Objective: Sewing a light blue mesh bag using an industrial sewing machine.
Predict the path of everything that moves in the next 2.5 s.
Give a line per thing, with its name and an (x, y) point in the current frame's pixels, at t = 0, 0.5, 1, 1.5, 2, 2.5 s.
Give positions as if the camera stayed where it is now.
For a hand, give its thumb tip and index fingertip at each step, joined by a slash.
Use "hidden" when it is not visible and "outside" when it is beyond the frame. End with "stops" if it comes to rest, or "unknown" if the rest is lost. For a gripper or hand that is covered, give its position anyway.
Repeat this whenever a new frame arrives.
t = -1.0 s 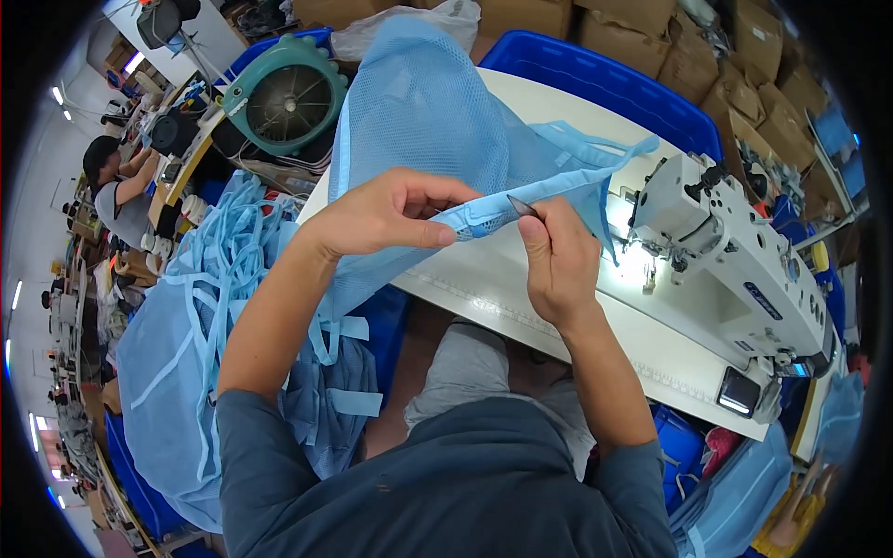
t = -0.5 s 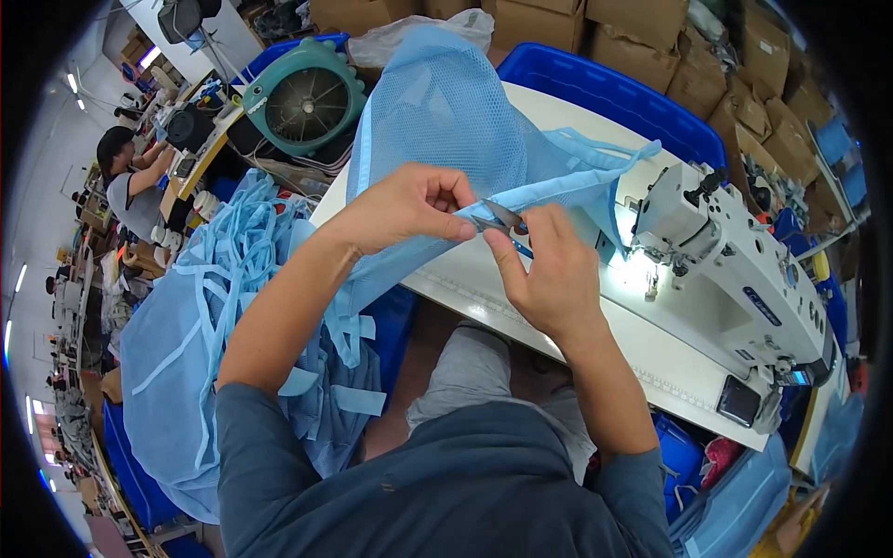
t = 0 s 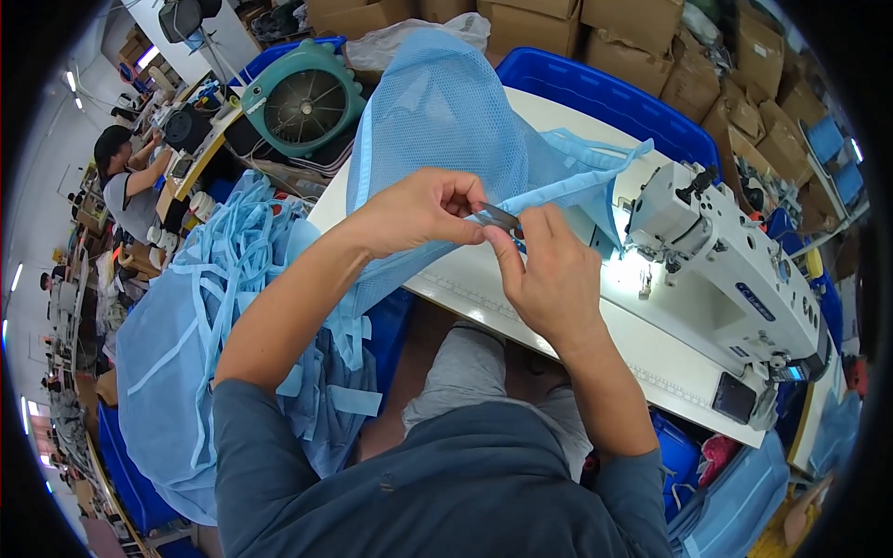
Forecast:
light blue mesh bag: (446, 142) (438, 138) (302, 148) (121, 239) (142, 264) (142, 281)
small thread snips: (504, 220) (623, 266) (620, 307) (633, 313) (703, 344) (698, 314)
left hand: (487, 240)/(482, 223) (463, 198)/(460, 181) (100, 91)/(94, 90) (87, 229)/(85, 223) (166, 288)/(162, 285) (123, 340)/(120, 337)
right hand: (490, 234)/(521, 236) (600, 261)/(602, 249) (611, 297)/(608, 303) (623, 304)/(625, 307) (694, 332)/(707, 327) (693, 312)/(705, 301)

